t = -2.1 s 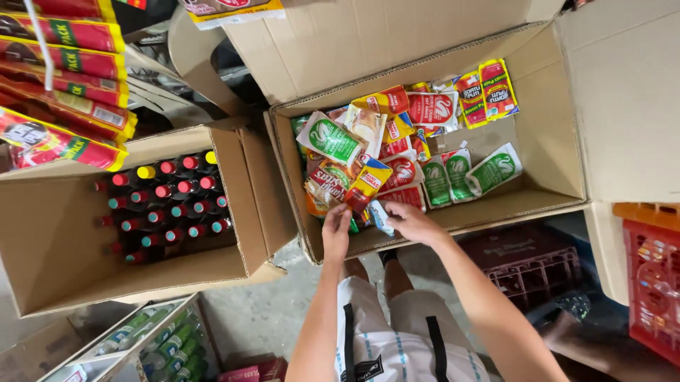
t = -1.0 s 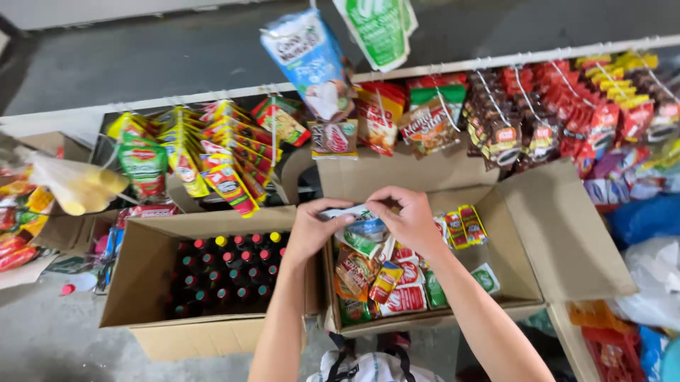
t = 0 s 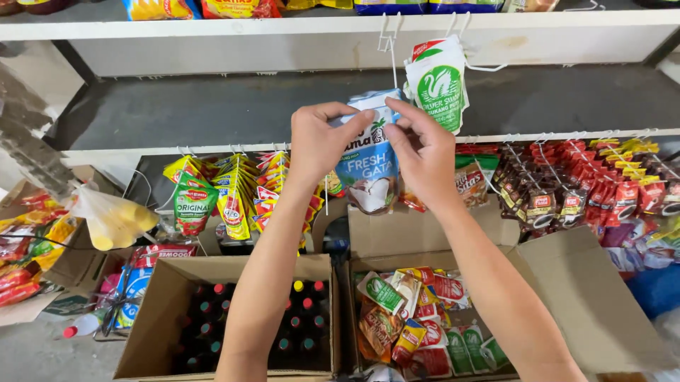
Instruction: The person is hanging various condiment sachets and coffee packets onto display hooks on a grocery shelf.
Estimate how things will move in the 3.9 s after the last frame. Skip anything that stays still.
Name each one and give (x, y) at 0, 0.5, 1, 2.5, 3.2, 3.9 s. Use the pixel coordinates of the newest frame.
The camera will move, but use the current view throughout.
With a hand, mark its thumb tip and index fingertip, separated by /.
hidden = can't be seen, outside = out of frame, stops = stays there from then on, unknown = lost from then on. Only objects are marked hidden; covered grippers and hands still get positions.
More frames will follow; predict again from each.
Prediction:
blue Coco Mama coconut milk pouch: (368, 164) (369, 157) (386, 141) hidden hidden hidden
left hand: (369, 115)/(362, 117) (370, 108)/(364, 111) (387, 102)/(379, 104) (430, 286)/(418, 270) (431, 348)/(422, 341) (430, 348)/(422, 341)
right hand: (386, 131)/(388, 103) (386, 124)/(387, 98) (401, 110)/(411, 95) (525, 296)/(529, 286) (470, 340)/(469, 333) (446, 342)/(451, 334)

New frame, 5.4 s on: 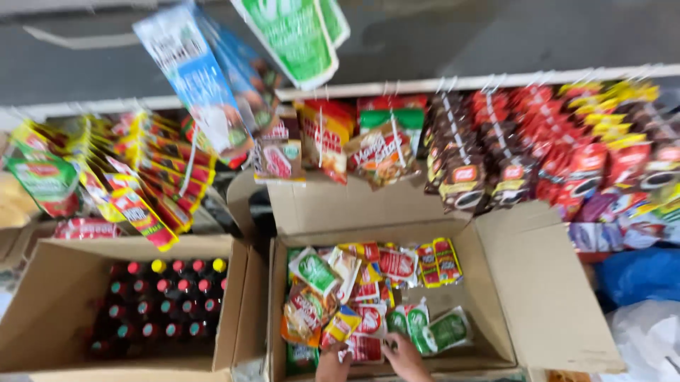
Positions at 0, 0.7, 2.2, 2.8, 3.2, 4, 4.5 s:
left hand: (352, 350)/(348, 343) (342, 282)/(342, 268) unknown
right hand: (382, 344)/(387, 335) (374, 280)/(376, 268) unknown

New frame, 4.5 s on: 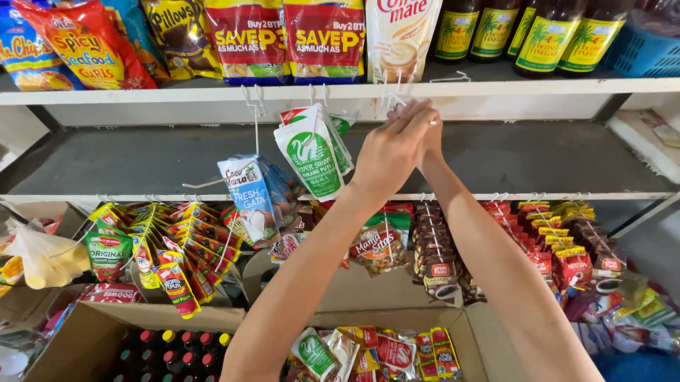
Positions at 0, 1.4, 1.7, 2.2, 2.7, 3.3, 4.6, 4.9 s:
white wire display hook: (393, 98) (389, 100) (384, 109) stops
red Silver Swan soy sauce pouch: hidden hidden hidden hidden outside outside (359, 377) (371, 371)
left hand: (422, 132)/(431, 114) (408, 148)/(408, 121) (400, 154)/(399, 117) (390, 170)/(403, 137) (363, 287)/(367, 268) outside/(346, 373) outside/(356, 369) (354, 347)/(365, 361)
right hand: (416, 103)/(410, 105) (394, 108)/(396, 111) (411, 118)/(414, 106) (415, 152)/(402, 126) (403, 257)/(406, 238) (394, 373)/(394, 362) (362, 369)/(365, 353) (381, 347)/(378, 333)

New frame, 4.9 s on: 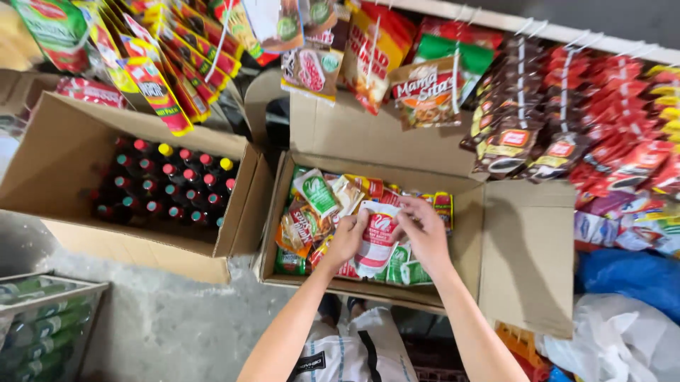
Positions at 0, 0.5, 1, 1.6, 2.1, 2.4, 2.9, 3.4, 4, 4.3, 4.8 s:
red Silver Swan soy sauce pouch: (378, 238) (448, 171) (496, 125) outside outside outside outside outside outside stops
left hand: (366, 212)/(373, 227) (447, 210)/(441, 177) (527, 136)/(439, 38) outside outside outside outside outside (447, 115)/(455, 85) (398, 191)/(401, 174) (339, 251)/(340, 247)
right hand: (399, 221)/(397, 205) (443, 203)/(451, 190) (591, 67)/(582, 62) outside outside outside outside outside (485, 102)/(491, 81) (428, 190)/(427, 178) (382, 260)/(383, 253)

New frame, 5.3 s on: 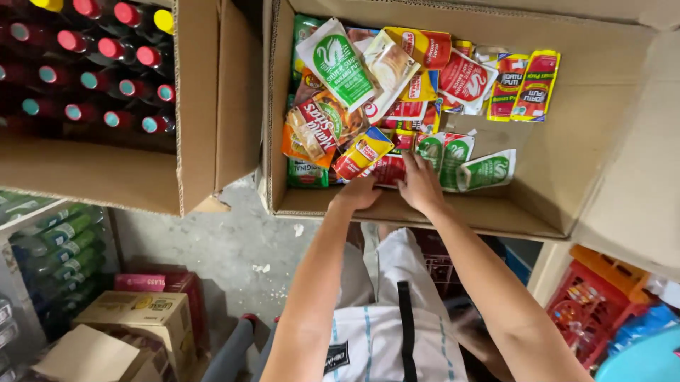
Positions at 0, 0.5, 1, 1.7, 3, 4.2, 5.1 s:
red Silver Swan soy sauce pouch: (388, 170) (387, 180) (411, 181) (662, 280) hidden hidden hidden
left hand: (381, 191)/(376, 185) (376, 190)/(370, 190) (374, 141)/(388, 138) outside unknown
right hand: (398, 180)/(405, 152) (388, 177)/(392, 173) (431, 196)/(437, 193) (573, 313)/(593, 236) unknown

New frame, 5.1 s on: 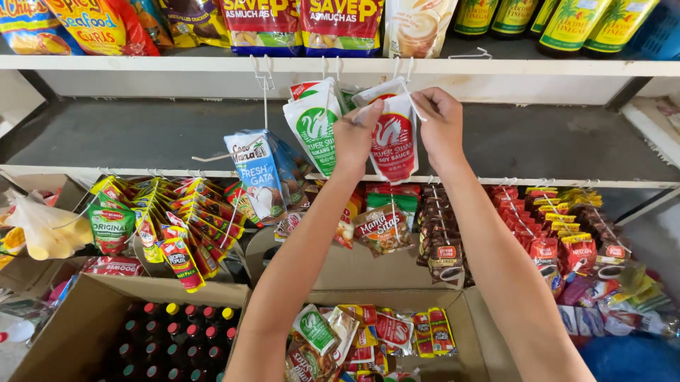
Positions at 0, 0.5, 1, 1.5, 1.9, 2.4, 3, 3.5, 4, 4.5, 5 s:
red Silver Swan soy sauce pouch: (391, 138) (395, 126) (389, 115) stops
red Silver Swan soy sauce pouch: (361, 355) (361, 355) (361, 355) (361, 355) (361, 355) (361, 355) (361, 355) (353, 359) outside (358, 378) (355, 354)
left hand: (379, 105)/(384, 112) (379, 102)/(368, 105) (388, 147)/(382, 142) (369, 290)/(372, 279) (342, 359)/(345, 353) outside outside/(351, 371) (349, 373)/(353, 375) (350, 379)/(349, 373) outside/(353, 375) outside/(364, 366)
right hand: (414, 94)/(411, 102) (406, 92)/(411, 102) (406, 167)/(414, 164) (407, 279)/(405, 286) (402, 358)/(405, 371) outside (374, 355)/(375, 346) (365, 365)/(365, 363) outside (373, 358)/(365, 354) (378, 335)/(370, 330)

